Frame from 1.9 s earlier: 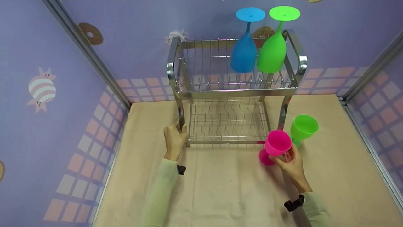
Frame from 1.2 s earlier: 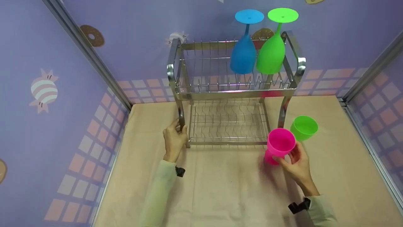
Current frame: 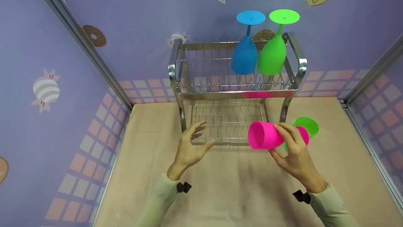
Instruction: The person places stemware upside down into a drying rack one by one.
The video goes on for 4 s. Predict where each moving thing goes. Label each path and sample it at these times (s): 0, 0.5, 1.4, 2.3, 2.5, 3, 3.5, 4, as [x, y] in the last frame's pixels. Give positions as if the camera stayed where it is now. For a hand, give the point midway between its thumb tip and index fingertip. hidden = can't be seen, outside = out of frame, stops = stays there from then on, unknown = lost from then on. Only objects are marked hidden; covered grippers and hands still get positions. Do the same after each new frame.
pink plastic goblet: [272, 136] [263, 134] [254, 136] [250, 132] [250, 132] [256, 136] [257, 136] [258, 129]
left hand: [207, 129] [223, 133] [235, 134] [229, 132] [230, 131] [234, 135] [235, 135] [228, 133]
right hand: [268, 136] [258, 133] [249, 136] [260, 140] [261, 141] [257, 133] [257, 131] [259, 125]

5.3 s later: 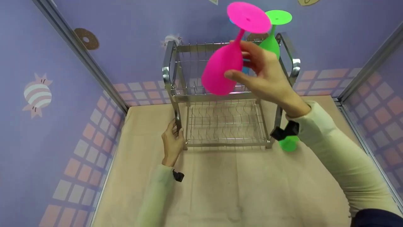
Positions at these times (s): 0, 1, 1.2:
pink plastic goblet: [229, 58] [211, 39] [210, 41]
right hand: [224, 58] [206, 32] [206, 36]

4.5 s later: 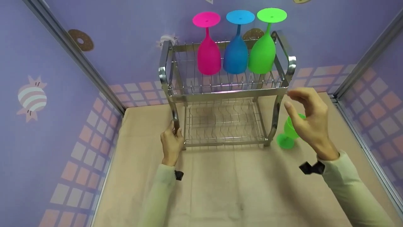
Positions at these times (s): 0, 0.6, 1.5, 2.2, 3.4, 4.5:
green plastic goblet: [292, 131] [292, 131] [294, 127] [298, 128] [274, 140] [250, 143]
left hand: [178, 123] [178, 123] [177, 123] [177, 123] [205, 131] [234, 140]
right hand: [286, 97] [307, 128] [291, 127] [293, 127] [274, 136] [247, 141]

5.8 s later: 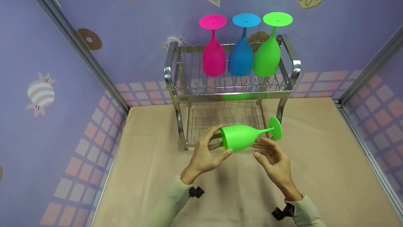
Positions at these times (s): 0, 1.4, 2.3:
green plastic goblet: [246, 136] [252, 119] [220, 62]
left hand: [226, 135] [204, 128] [179, 122]
right hand: [255, 144] [249, 114] [217, 59]

